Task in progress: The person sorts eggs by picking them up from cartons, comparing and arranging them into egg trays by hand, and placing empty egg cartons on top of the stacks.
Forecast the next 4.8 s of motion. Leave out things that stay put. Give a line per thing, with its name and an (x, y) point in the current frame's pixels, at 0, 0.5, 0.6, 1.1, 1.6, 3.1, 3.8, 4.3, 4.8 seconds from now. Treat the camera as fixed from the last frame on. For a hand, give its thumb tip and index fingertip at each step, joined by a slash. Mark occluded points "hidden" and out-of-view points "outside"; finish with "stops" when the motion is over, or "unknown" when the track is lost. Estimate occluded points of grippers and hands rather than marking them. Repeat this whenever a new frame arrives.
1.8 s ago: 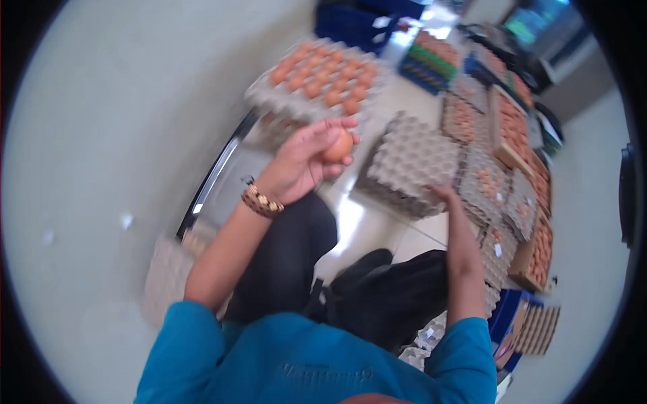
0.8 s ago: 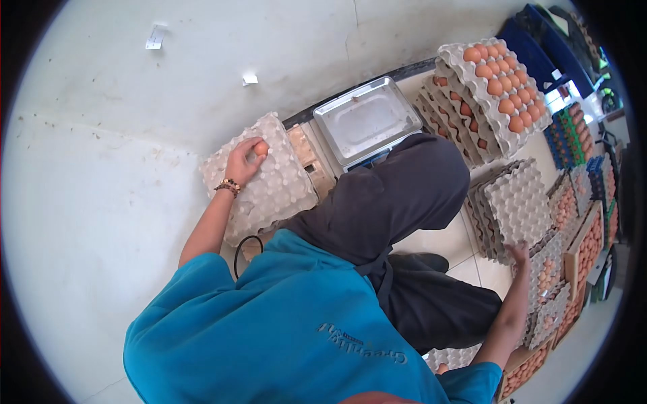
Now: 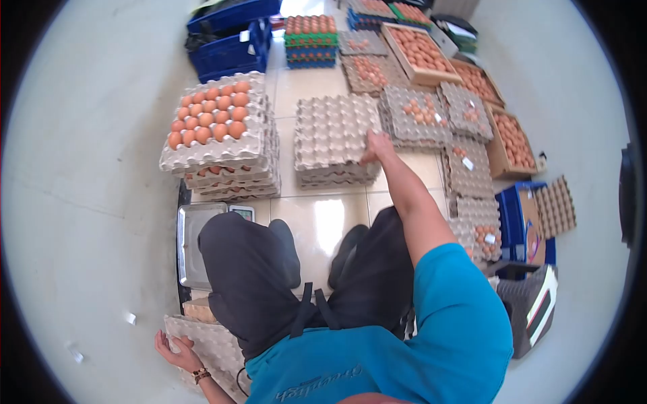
empty grey cardboard egg tray: (337, 131) (337, 131) (336, 130) (348, 100) (515, 247) hidden hidden hidden hidden
brown egg: hidden hidden hidden (340, 161) (340, 161) (330, 155) (350, 137) (340, 127) (323, 109)
brown egg: hidden hidden hidden (347, 157) (347, 157) (347, 157) (347, 157) (346, 156) (304, 117)
left hand: (170, 340)/(158, 332) (172, 328)/(162, 319) (172, 328)/(163, 318) (214, 271)/(192, 243) (240, 235)/(224, 211) (271, 155)/(280, 142) (280, 150)/(286, 135) (281, 148)/(285, 136) (310, 131)/(311, 102)
right hand: (363, 164)/(371, 135) (358, 153)/(376, 130) (361, 139)/(386, 128) (388, 101)/(386, 102) (536, 307)/(541, 291) (336, 158)/(334, 150) (345, 139)/(347, 141) (347, 152)/(354, 152) (304, 112)/(311, 117)

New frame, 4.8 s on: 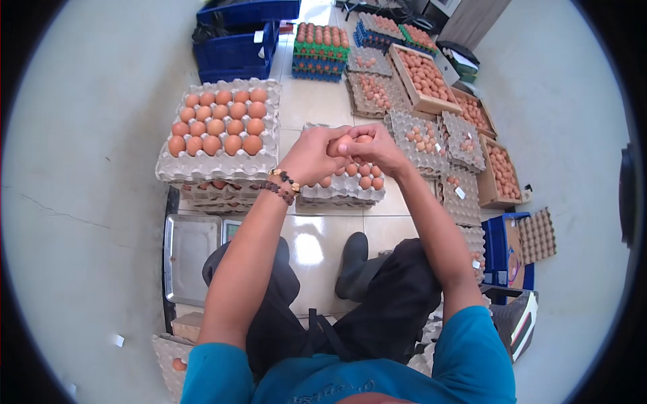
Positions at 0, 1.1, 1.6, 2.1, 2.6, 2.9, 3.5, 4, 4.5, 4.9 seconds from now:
brown egg: (363, 142) (258, 149) (250, 161) stops
brown egg: (339, 146) (230, 161) stops
brown egg: (325, 181) hidden hidden (324, 180) (335, 170) (336, 164) (339, 148) (299, 135) (206, 160) (207, 161)
brown egg: (311, 179) (311, 179) (311, 179) (311, 179) (311, 179) (311, 180) (315, 148) (222, 112) (153, 128) (157, 133)
left hand: (349, 166)/(351, 132) (228, 169)/(229, 151) (218, 141)/(221, 126) (260, 118)/(259, 106) (261, 117)/(256, 107) (264, 119)/(259, 109) (309, 162)/(310, 130) (221, 108)/(228, 95) (144, 136)/(153, 111) (147, 139)/(159, 110)
right hand: (343, 143)/(346, 148) (263, 162)/(259, 139) (277, 136)/(276, 131) (330, 180)/(338, 176) (338, 163)/(334, 167) (308, 179)/(322, 173) (319, 138)/(324, 147) (305, 128)/(291, 126) (206, 169)/(204, 159) (253, 137)/(247, 126)

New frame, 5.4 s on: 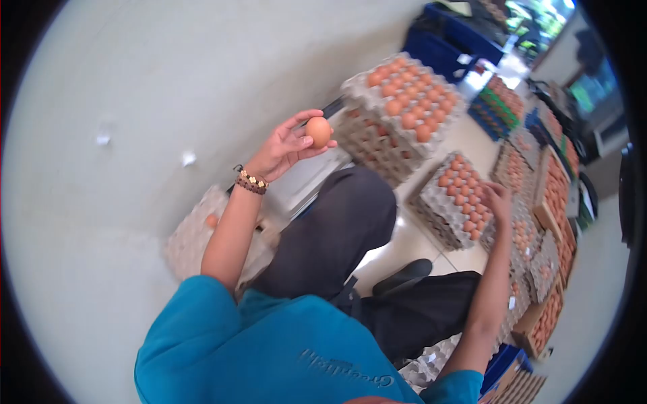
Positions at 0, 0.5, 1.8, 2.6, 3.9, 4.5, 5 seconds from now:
brown egg: (317, 132) (203, 213) (226, 216) stops
brown egg: hidden hidden (475, 234) hidden (464, 147) (380, 96) (377, 98)
brown egg: (468, 225) (468, 225) (468, 225) (474, 219) (410, 145) (196, 221) (210, 220)
left hand: (311, 136)/(319, 112) (208, 218)/(200, 203) (472, 175)/(475, 166) (469, 173)/(473, 167) (420, 140)/(430, 136) (199, 220)/(197, 210) (229, 228)/(221, 216)
right hand: (486, 186)/(484, 184) (482, 189)/(480, 188) (476, 232)/(478, 234) (478, 215)/(476, 224) (462, 146)/(472, 140) (378, 96)/(384, 85) (437, 111)/(439, 107)

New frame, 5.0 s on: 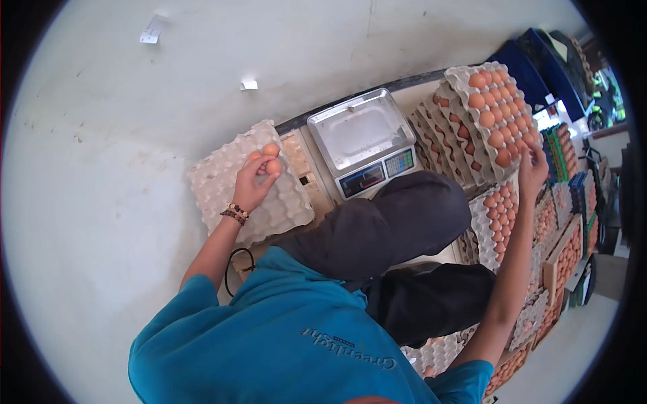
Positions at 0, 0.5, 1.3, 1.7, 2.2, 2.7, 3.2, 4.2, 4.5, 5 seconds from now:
brown egg: (256, 159) (263, 155) (274, 151) (274, 151) (274, 151) (274, 151) (274, 151) hidden hidden hidden
brown egg: hidden hidden (497, 225) (512, 220) (525, 219) (541, 217) (550, 227) (548, 202) (545, 202) (548, 130)
brown egg: (502, 204) (502, 204) (502, 204) (502, 204) (498, 202) (543, 207) (544, 133) (469, 84) stops
left hand: (277, 175)/(272, 158) (303, 162)/(302, 146) (504, 197)/(507, 196) (501, 216)/(503, 213) (502, 199)/(506, 200) (532, 215)/(542, 209) (541, 138)/(546, 124) (533, 166)/(544, 149) (541, 214)/(556, 199) (548, 139)/(550, 128)
right hand: (526, 146)/(528, 142) (526, 240)/(526, 242) (496, 230)/(498, 226) (517, 219)/(515, 224) (492, 201)/(494, 203) (533, 209)/(533, 205) (562, 231)/(557, 214) (559, 214)/(554, 192) (562, 214)/(550, 189) (580, 283)/(579, 261)

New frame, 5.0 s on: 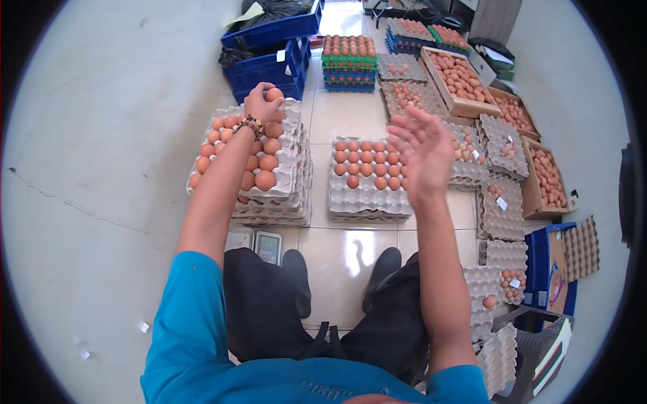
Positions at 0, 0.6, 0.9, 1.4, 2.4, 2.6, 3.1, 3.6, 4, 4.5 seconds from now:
brown egg: (394, 183) (394, 183) (393, 181) (393, 183) hidden hidden (358, 154) (351, 152) (347, 153) (342, 161)
brown egg: (393, 171) (393, 171) (393, 171) (393, 171) (392, 170) (395, 166) (327, 168) (310, 156) (314, 167) (316, 164)
left hand: (282, 99)/(274, 91) (322, 112)/(317, 91) (366, 261)/(369, 242) (350, 241)/(350, 225) (349, 237)/(349, 218) (332, 211)/(337, 196) (325, 135)/(347, 158) (301, 137)/(321, 140) (323, 146)/(327, 148) (339, 163)/(346, 152)
right hand: (437, 118)/(407, 110) (436, 124)/(427, 124) (394, 184)/(397, 180) (387, 179)/(397, 176) (396, 175)/(393, 167) (393, 169)/(395, 157) (331, 178)/(327, 160) (346, 160)/(345, 130) (341, 169)/(343, 142) (341, 174)/(342, 147)

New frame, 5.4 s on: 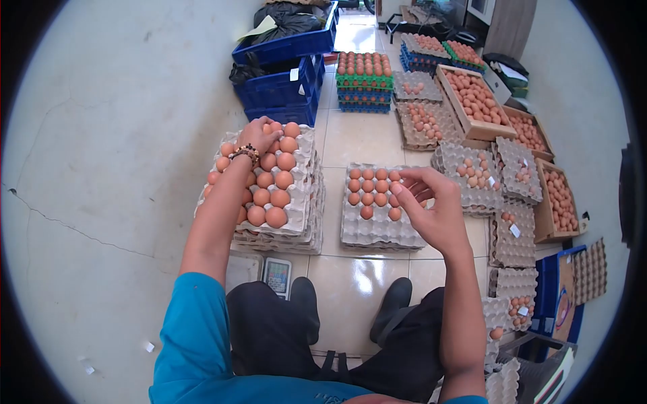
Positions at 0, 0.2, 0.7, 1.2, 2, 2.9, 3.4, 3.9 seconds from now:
brown egg: hidden hidden hidden (413, 193) (407, 187) (402, 194) (396, 203) (373, 205)
brown egg: hidden hidden hidden (406, 175) (406, 175) (407, 175) (370, 209) (325, 208)
left hand: (281, 132)/(271, 127) (280, 132)/(267, 131) (257, 119)/(257, 125) (272, 123)/(267, 110) (381, 279)/(378, 261) (373, 277)/(370, 262) (354, 169)/(374, 188) (333, 180)/(352, 184)
right hand: (399, 187)/(399, 176) (402, 189)/(404, 178) (403, 186)/(405, 179) (441, 166)/(437, 168) (406, 191)/(404, 179) (408, 179)/(408, 174) (372, 224)/(358, 195) (375, 190)/(364, 174)

